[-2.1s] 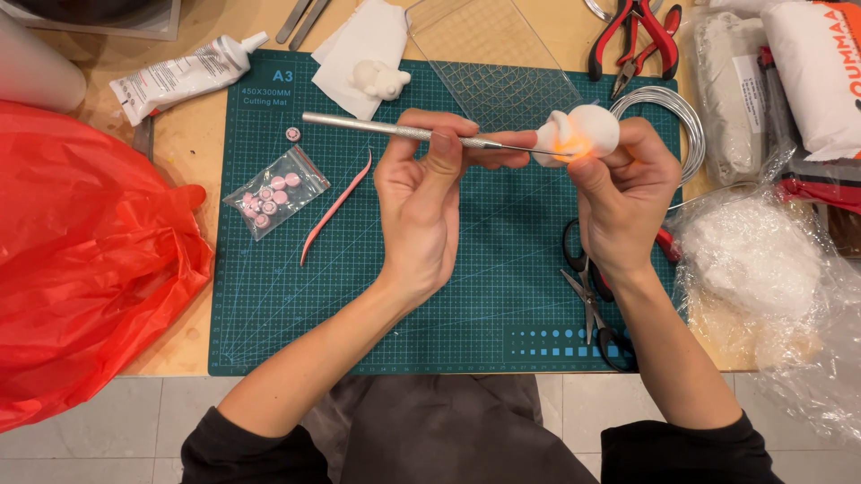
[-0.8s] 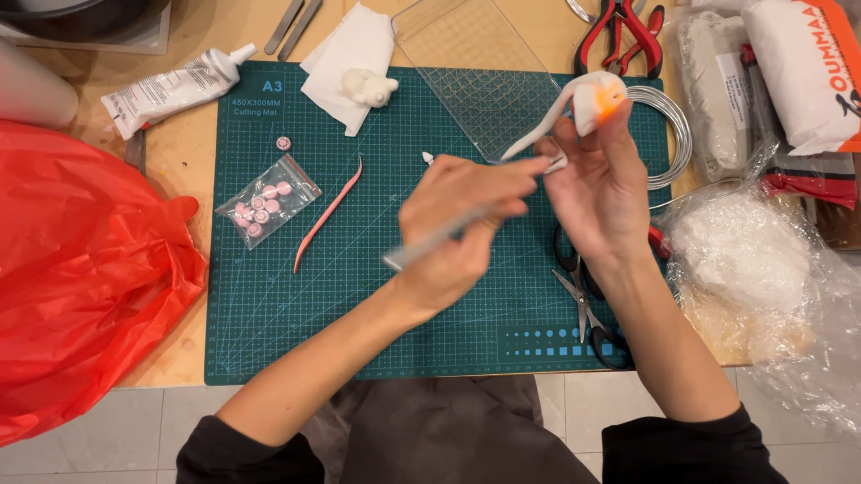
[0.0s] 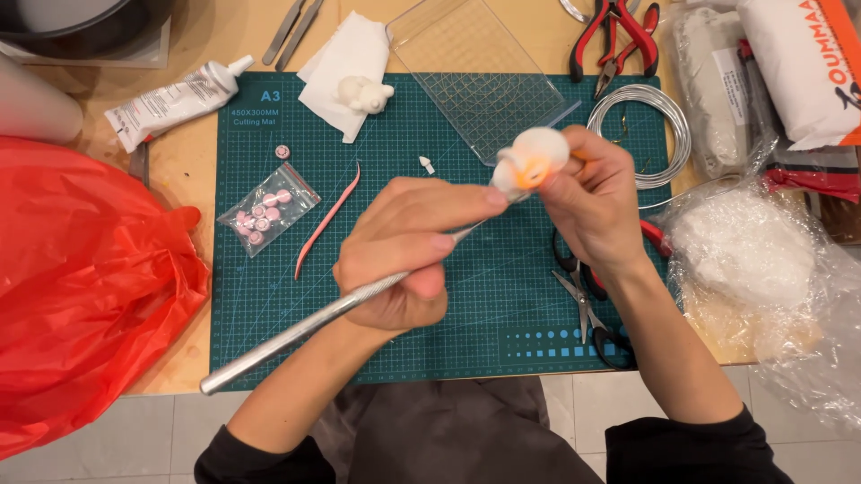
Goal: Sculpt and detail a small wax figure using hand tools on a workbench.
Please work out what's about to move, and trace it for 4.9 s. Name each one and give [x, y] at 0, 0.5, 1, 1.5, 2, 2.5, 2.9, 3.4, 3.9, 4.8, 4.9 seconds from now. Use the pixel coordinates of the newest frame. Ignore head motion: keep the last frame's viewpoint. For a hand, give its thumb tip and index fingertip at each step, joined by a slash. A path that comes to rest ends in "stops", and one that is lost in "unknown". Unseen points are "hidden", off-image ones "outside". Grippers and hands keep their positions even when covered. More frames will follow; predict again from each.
silver metal needle sculpting tool: [361, 293] [362, 276] [374, 256] [361, 226] [361, 185] [355, 168] [366, 163] [265, 117] [455, 141] [469, 161] [470, 163]
white and orange sculpted figure: [530, 161] [511, 204] [506, 200] [507, 200] [509, 195] [510, 199] [505, 204] [495, 186] [510, 154] stops
left hand: [442, 284]/[445, 235] [445, 278]/[451, 230] [458, 260]/[453, 215] [444, 230]/[447, 200] [434, 204]/[441, 190] [426, 179]/[441, 166] [422, 172]/[445, 148] [315, 106]/[352, 109] [486, 157]/[493, 142] [497, 171]/[498, 154] [496, 171]/[496, 156]
right hand: [547, 179]/[533, 152] [532, 206]/[514, 193] [523, 200]/[511, 188] [526, 198]/[511, 186] [530, 195]/[514, 182] [535, 193]/[505, 171] [534, 200]/[503, 194] [522, 175]/[493, 177] [531, 149]/[511, 145] stops

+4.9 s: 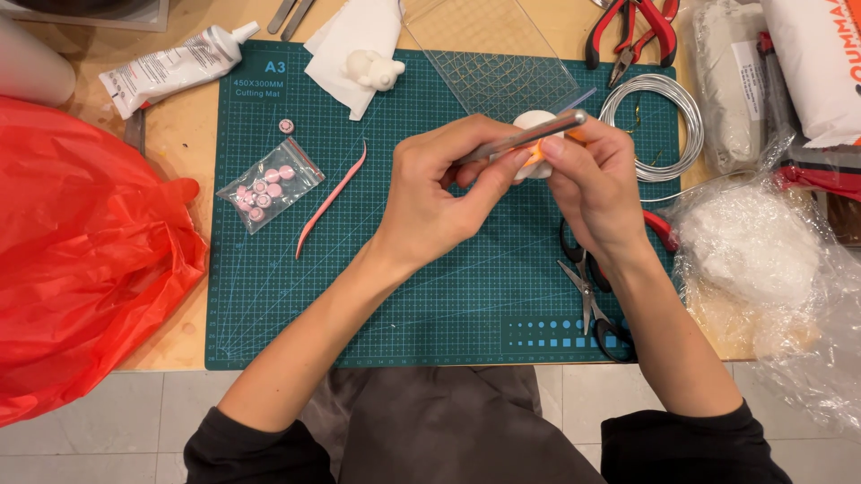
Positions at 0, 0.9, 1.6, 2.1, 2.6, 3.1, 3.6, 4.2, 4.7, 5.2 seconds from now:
silver metal needle sculpting tool: [495, 147] [486, 169] [471, 250] [466, 256] [469, 252] [472, 248] [486, 244] [463, 242] [476, 250] [480, 254]
white and orange sculpted figure: [537, 147] [534, 137] [538, 137] [543, 138] [543, 135] [541, 133] [547, 131] [552, 140] stops
left hand: [522, 155]/[523, 140] [494, 168]/[523, 140] [525, 169]/[519, 162] [521, 166]/[520, 158] [515, 165]/[524, 151] [512, 164]/[525, 142] [505, 166]/[519, 143] [522, 160]/[526, 143] [524, 170]/[532, 147] [526, 172]/[538, 142]
right hand: [553, 141]/[529, 127] [554, 140]/[531, 135] [556, 157]/[548, 143] [550, 161]/[552, 140] [548, 157]/[557, 133] [544, 155]/[555, 137] [533, 153]/[552, 144] [579, 145]/[558, 133] stops

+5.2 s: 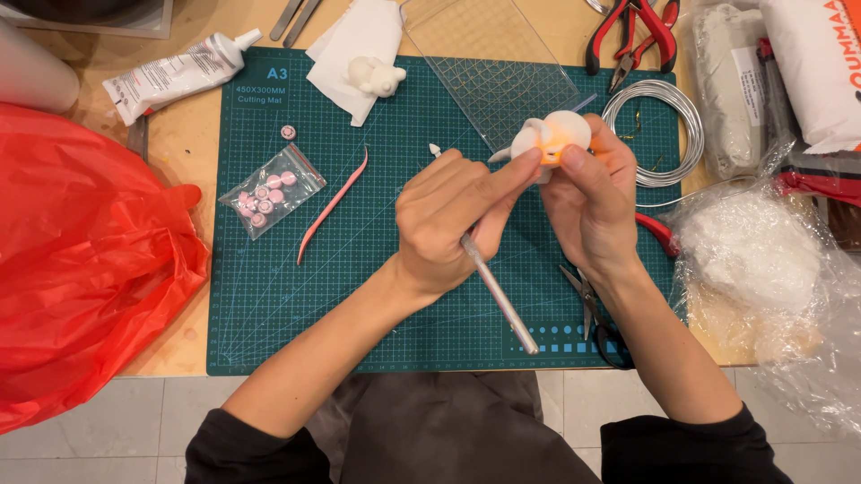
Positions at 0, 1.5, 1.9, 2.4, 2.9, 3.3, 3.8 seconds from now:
silver metal needle sculpting tool: [478, 259] [445, 218] [449, 222] [437, 217] [447, 233] [460, 238] [453, 228]
white and orange sculpted figure: [550, 141] [540, 183] [537, 184] [540, 180] [539, 174] [536, 168] [531, 165]
left hand: [523, 177]/[535, 148] [529, 192]/[542, 164] [530, 191]/[543, 165] [524, 190]/[534, 164] [530, 200]/[544, 167] [534, 195]/[543, 167] [521, 177]/[520, 156]
right hand: [572, 151]/[558, 134] [563, 169]/[528, 173] [561, 170]/[529, 174] [561, 185]/[537, 169] [558, 187]/[537, 164] [550, 184]/[533, 159] [541, 180]/[526, 157]

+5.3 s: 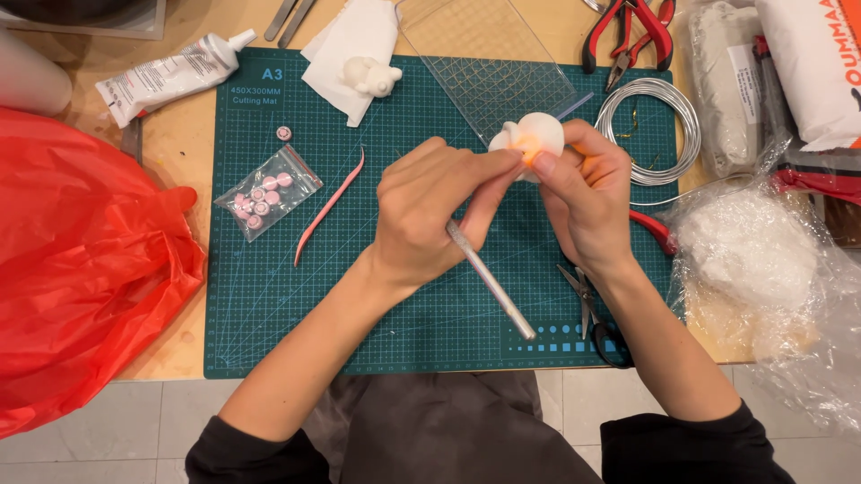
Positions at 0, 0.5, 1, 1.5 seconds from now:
silver metal needle sculpting tool: [465, 246] [469, 234] [464, 228] [451, 217]
left hand: [512, 167]/[513, 150] [503, 166]/[510, 148] [506, 167]/[507, 151] [494, 153]/[495, 134]
right hand: [544, 157]/[532, 142] [531, 153]/[533, 140] stops

